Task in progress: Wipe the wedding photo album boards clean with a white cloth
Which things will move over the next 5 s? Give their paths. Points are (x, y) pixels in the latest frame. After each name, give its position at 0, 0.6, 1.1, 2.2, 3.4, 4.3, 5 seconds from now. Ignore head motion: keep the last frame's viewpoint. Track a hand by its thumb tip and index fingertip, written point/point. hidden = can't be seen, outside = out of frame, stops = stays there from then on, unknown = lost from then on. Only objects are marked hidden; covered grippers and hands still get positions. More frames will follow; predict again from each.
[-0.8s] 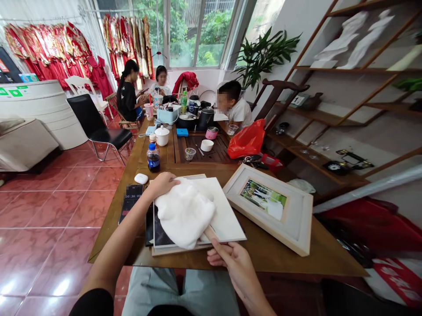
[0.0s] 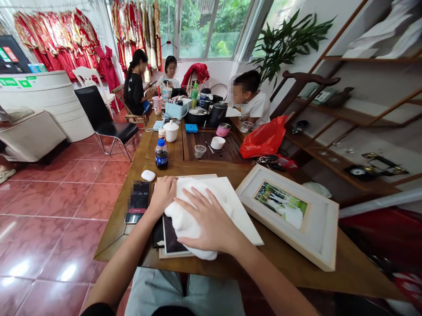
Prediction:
white cloth: (198, 218) (235, 214) (211, 211) (246, 229) (241, 231) (245, 226) (228, 225)
left hand: (173, 179)/(178, 181) (185, 187)/(179, 183) (183, 185)/(180, 183) (186, 188)/(178, 182) stops
right hand: (181, 238)/(175, 200) (220, 222)/(212, 196) (197, 229)/(188, 199) (230, 244)/(219, 216) (217, 241)/(209, 214) (221, 229)/(217, 208) (205, 232)/(201, 207)

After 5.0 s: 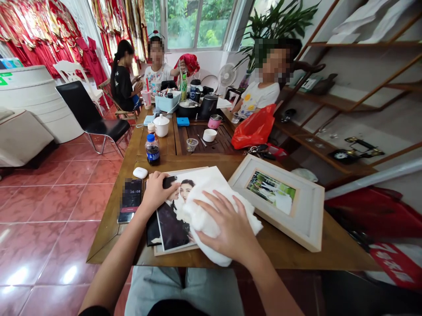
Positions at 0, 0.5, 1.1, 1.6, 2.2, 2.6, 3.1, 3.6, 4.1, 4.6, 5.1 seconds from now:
white cloth: (221, 218) (223, 216) (228, 207) (202, 207) (203, 206) (230, 203) (199, 219) (220, 216) (218, 217) (203, 223) (234, 215)
right hand: (199, 227)/(193, 202) (199, 222)/(196, 198) (205, 211)/(203, 191) (183, 218)/(180, 194) (188, 226)/(180, 198) (212, 224)/(205, 196) (196, 252)/(177, 217) (208, 245)/(194, 213) (206, 252)/(190, 219) (188, 252)/(179, 221) (211, 234)/(207, 210)

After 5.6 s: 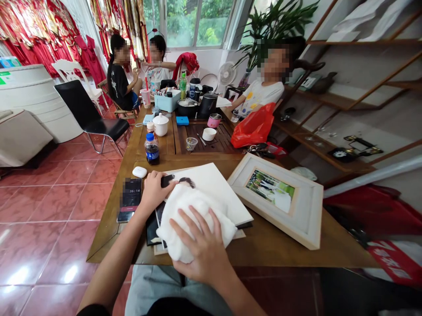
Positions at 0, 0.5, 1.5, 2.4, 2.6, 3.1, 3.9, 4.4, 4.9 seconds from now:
white cloth: (195, 221) (238, 209) (211, 211) (199, 208) (201, 209) (208, 205) (210, 207) (221, 209) (193, 217)
right hand: (179, 252)/(171, 221) (214, 225)/(212, 203) (188, 232)/(184, 206) (180, 231)/(174, 204) (183, 225)/(176, 201) (189, 218)/(184, 196) (193, 222)/(185, 199) (201, 220)/(195, 198) (180, 249)/(166, 216)

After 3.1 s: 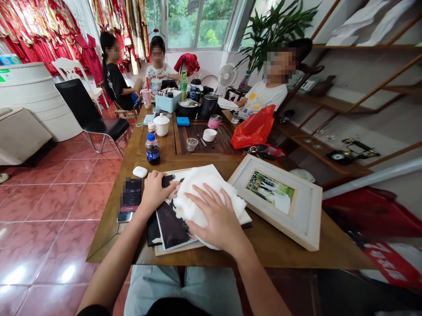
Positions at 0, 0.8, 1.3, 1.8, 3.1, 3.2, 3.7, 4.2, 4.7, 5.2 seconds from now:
white cloth: (208, 205) (210, 207) (221, 209) (193, 217) (239, 215) (226, 219) (239, 218) (192, 230) (219, 216) (239, 212)
right hand: (190, 218)/(184, 196) (193, 222)/(186, 199) (201, 220)/(195, 198) (179, 249)/(167, 216) (215, 228)/(214, 208) (203, 238)/(199, 213) (214, 233)/(212, 211) (176, 262)/(168, 227) (194, 238)/(192, 212) (215, 221)/(214, 200)

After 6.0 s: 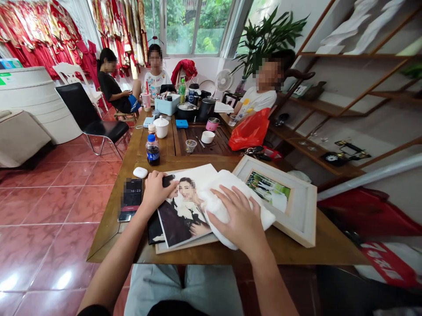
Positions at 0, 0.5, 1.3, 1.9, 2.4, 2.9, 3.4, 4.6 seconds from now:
white cloth: (235, 206) (207, 206) (220, 195) (211, 191) (195, 187) (191, 186) (216, 178) (217, 183)
left hand: (176, 182)/(168, 177) (176, 182)/(168, 178) (176, 182)/(169, 177) (168, 178)/(169, 178) (162, 178)/(169, 177) (164, 178)/(169, 177) stops
right hand: (211, 209)/(210, 192) (189, 215)/(184, 195) (202, 200)/(198, 184) (193, 200)/(189, 183) (177, 193)/(176, 176) (172, 190)/(172, 173) (199, 180)/(198, 167) (201, 192)/(197, 176)

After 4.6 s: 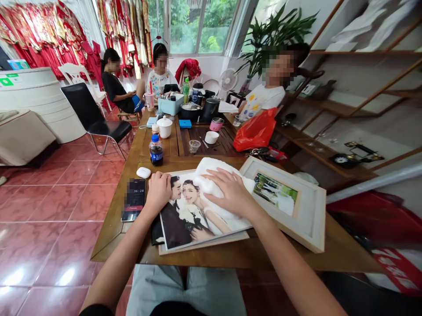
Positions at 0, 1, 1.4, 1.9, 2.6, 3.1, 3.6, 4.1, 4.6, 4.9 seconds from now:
white cloth: (222, 184) (213, 187) (228, 216) (204, 187) (217, 215) (197, 187) (215, 218) (195, 211) (196, 223) (191, 214)
right hand: (205, 193)/(201, 177) (198, 200)/(192, 183) (213, 232)/(200, 211) (187, 197)/(181, 181) (202, 233)/(189, 210) (180, 200)/(174, 183) (202, 245)/(184, 219) (177, 229)/(167, 206) (176, 268)/(166, 231) (165, 243)/(162, 212)

